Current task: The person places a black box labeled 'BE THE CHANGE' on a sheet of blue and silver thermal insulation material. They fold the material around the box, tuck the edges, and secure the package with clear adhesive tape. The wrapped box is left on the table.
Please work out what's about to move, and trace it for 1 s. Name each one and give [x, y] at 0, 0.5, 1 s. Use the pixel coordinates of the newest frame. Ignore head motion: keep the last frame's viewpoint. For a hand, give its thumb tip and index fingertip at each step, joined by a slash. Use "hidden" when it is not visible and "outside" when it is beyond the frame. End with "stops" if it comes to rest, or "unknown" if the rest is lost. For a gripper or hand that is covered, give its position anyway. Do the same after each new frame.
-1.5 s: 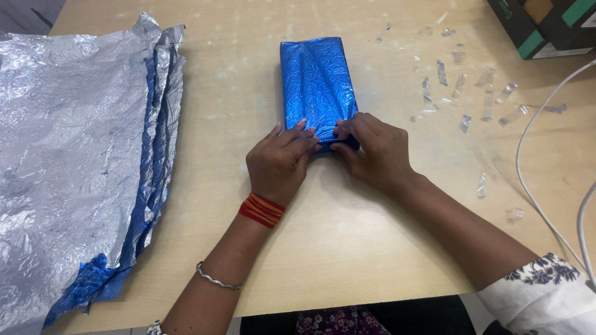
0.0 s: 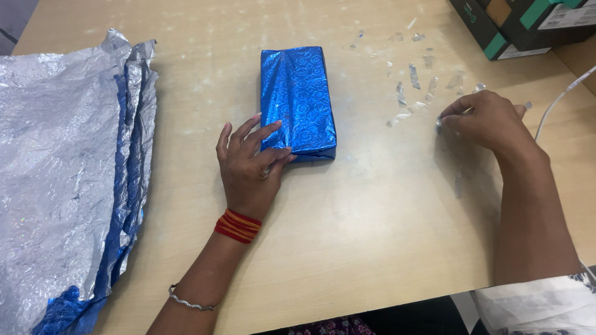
strip of clear adhesive tape: [440, 124] [436, 121] [420, 107]
right hand: [448, 124]/[447, 122] [444, 120]/[449, 119] [433, 111]/[432, 101]

